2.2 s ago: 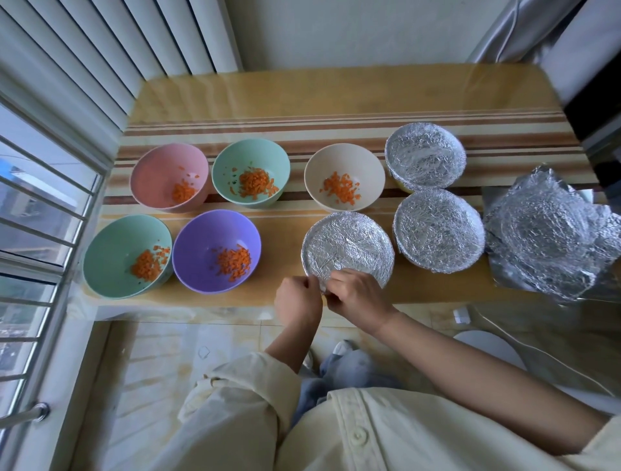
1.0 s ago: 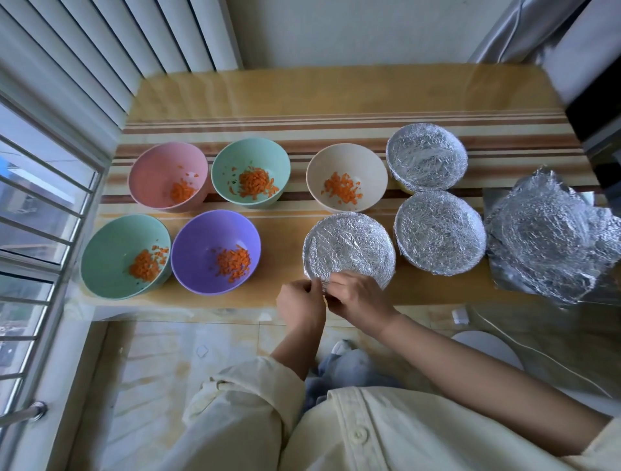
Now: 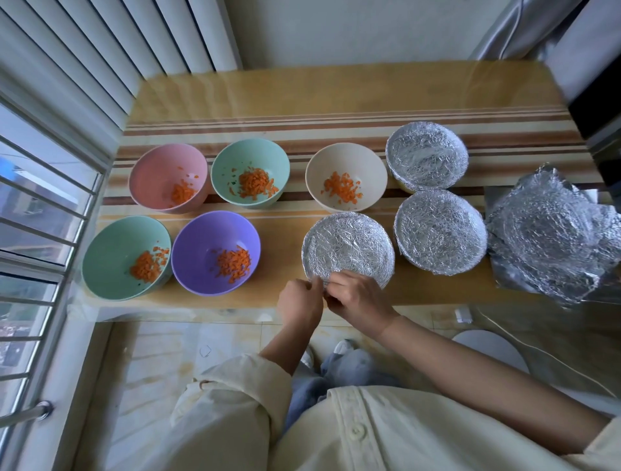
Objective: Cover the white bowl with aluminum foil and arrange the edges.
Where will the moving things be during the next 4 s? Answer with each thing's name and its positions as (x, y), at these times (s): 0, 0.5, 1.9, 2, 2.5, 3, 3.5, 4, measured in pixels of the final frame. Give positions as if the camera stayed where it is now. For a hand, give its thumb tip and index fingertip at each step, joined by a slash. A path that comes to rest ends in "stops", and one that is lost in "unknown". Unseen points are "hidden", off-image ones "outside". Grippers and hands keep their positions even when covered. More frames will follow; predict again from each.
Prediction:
left hand: (314, 276)/(316, 303) (307, 270)/(311, 294) (308, 275)/(315, 298) (307, 275)/(313, 300) (309, 273)/(311, 286) (312, 271)/(308, 283) (312, 276)/(312, 292) (315, 279)/(319, 295)

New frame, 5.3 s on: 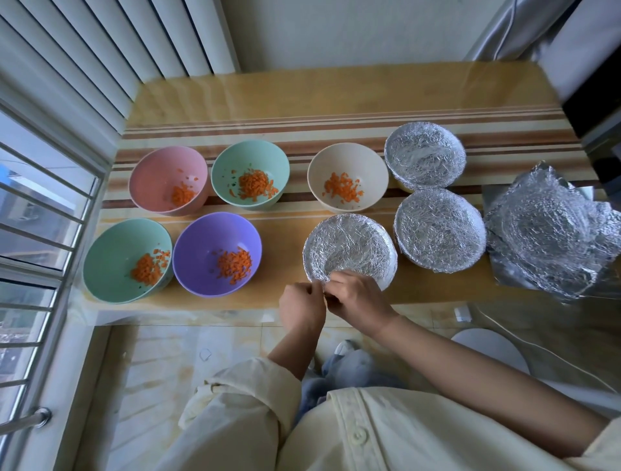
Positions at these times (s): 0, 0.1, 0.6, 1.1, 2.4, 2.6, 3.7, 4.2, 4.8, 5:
foil-covered bowl: (350, 253) (350, 253) (349, 254) (351, 254) (348, 250) (348, 251) (345, 253) (336, 268) (332, 280) (333, 279)
left hand: (316, 281)/(320, 303) (313, 280)/(316, 301) (306, 275)/(305, 294) (314, 279)/(318, 301) (314, 276)/(320, 298) (313, 276)/(319, 300) (310, 277)/(312, 297) (297, 275)/(291, 288) (289, 259)/(301, 261) (296, 254)/(302, 254)
right hand: (334, 300)/(334, 298) (331, 300)/(331, 299) (336, 302)/(337, 302) (336, 305)/(334, 301) (332, 298)/(332, 295) (334, 297)/(331, 296) (331, 299)/(333, 298) (364, 255)/(362, 251) (369, 264)/(366, 260) (353, 242)/(350, 232)

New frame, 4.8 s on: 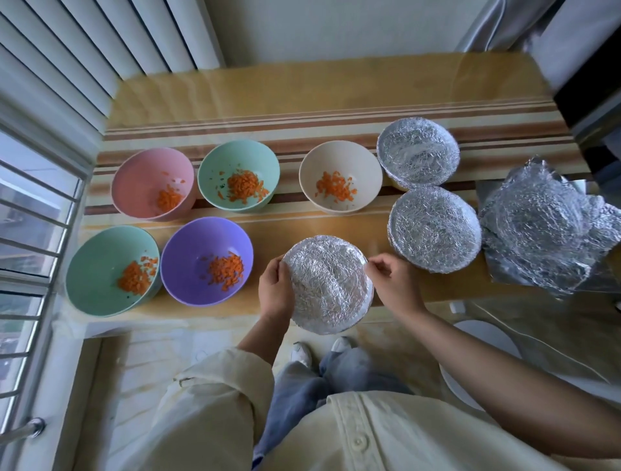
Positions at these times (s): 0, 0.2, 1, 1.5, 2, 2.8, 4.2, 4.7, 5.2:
foil-covered bowl: (327, 284) (328, 283) (329, 287) (332, 291) (320, 265) (321, 275) (324, 281) (333, 270) (331, 262)
left hand: (283, 263)/(294, 265) (289, 258)/(296, 258) (292, 255)/(298, 266) (297, 258)/(300, 269) (274, 260)/(286, 260) (274, 268)/(288, 265) (281, 259)/(289, 271) (290, 245)/(295, 245) (286, 263)/(295, 281)
right hand: (365, 266)/(361, 263) (348, 245)/(344, 234) (331, 241)/(321, 239) (329, 245)/(320, 246) (352, 244)/(354, 232) (365, 256)/(364, 267) (362, 249)/(357, 239) (377, 252)/(379, 266) (378, 260)/(378, 271)

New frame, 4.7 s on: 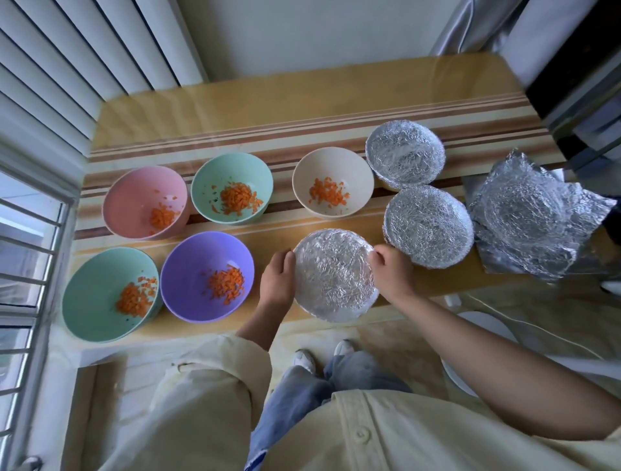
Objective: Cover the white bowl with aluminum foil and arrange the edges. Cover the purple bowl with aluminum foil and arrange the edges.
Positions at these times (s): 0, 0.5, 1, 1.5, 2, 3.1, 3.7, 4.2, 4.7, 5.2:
foil-covered bowl: (335, 275) (331, 267) (326, 267) (296, 213) (261, 168) (321, 165) stops
white bowl with diced carrot: (333, 183) (333, 183) (333, 183) (333, 183) (335, 181) (444, 147) (412, 154) (389, 166) (341, 254) (333, 266)
left hand: (289, 253)/(294, 253) (287, 272)/(298, 289) (289, 269)/(301, 284) (253, 233)/(272, 245) (231, 192)/(248, 197) (300, 181)/(304, 190) (323, 202)/(325, 212) (310, 192)/(309, 213) (308, 262)/(311, 275) (305, 294)/(307, 287)
right hand: (375, 254)/(379, 267) (377, 261)/(379, 272) (364, 252)/(363, 266) (364, 217)/(355, 222) (340, 207)/(339, 208) (460, 187)/(450, 186) (435, 189)/(423, 189) (423, 189)/(415, 186) (379, 248)/(377, 254) (376, 274)/(370, 271)

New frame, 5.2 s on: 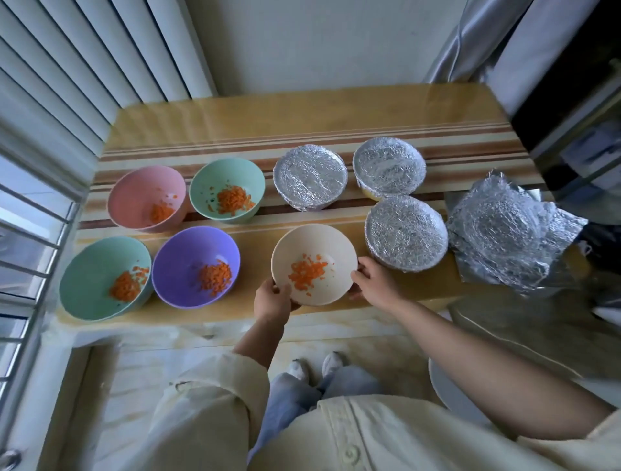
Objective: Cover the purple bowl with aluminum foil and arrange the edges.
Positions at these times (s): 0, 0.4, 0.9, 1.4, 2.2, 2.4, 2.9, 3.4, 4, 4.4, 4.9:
square aluminum foil sheet: hidden hidden hidden hidden hidden hidden (480, 221) (480, 219) (452, 142) (452, 173) (342, 225)
crumpled spare aluminum foil sheets: (506, 229) (506, 229) (506, 229) (506, 229) (506, 229) (508, 233) (519, 227) (524, 232) (494, 238) (505, 232) (505, 232)
left hand: (286, 289)/(289, 284) (275, 272)/(271, 263) (415, 232)/(417, 216) (449, 210)/(442, 208) (469, 233)/(449, 223) (470, 232)/(464, 207) (468, 228)/(454, 217) (471, 214)/(461, 219) (416, 162)/(420, 169) (412, 179)/(407, 196) (293, 219)/(286, 241)
right hand: (354, 274)/(349, 271) (366, 274)/(361, 265) (464, 243)/(461, 234) (472, 231)/(460, 223) (521, 230)/(516, 219) (537, 231)/(557, 230) (569, 221)/(560, 234) (569, 223)/(556, 239) (529, 242)/(553, 239) (507, 185)/(507, 187) (382, 224)/(388, 233)

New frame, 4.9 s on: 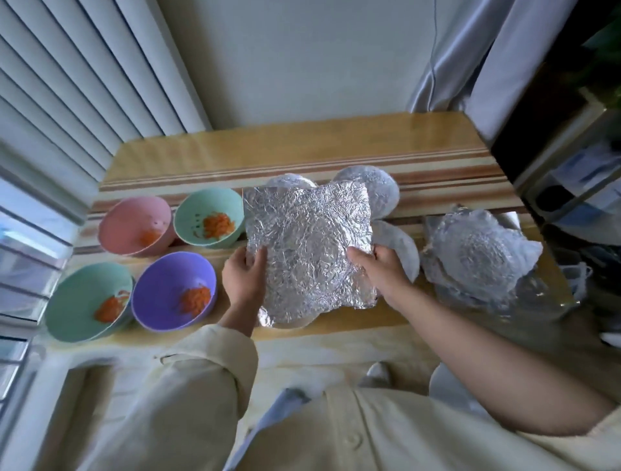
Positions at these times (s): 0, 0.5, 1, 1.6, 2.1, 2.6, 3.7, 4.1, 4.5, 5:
square aluminum foil sheet: (310, 250) (286, 297) (289, 293) (288, 293) (283, 291) (287, 292) (282, 291) (283, 296) (284, 300) (280, 300)
left hand: (263, 245)/(256, 266) (236, 284)/(232, 297) (242, 281)/(234, 286) (243, 296)/(229, 274) (274, 288)/(274, 266) (278, 285)/(271, 262) (259, 301)/(255, 287) (260, 294)/(253, 280) (245, 294)/(250, 262) (255, 297)/(239, 280)
right hand: (348, 249)/(354, 257) (328, 278)/(340, 296) (332, 277)/(339, 278) (329, 281)/(345, 267) (286, 282)/(291, 253) (294, 279)/(312, 250) (293, 273)/(306, 249) (297, 285)/(320, 264) (298, 285)/(313, 256) (287, 292)/(306, 262)

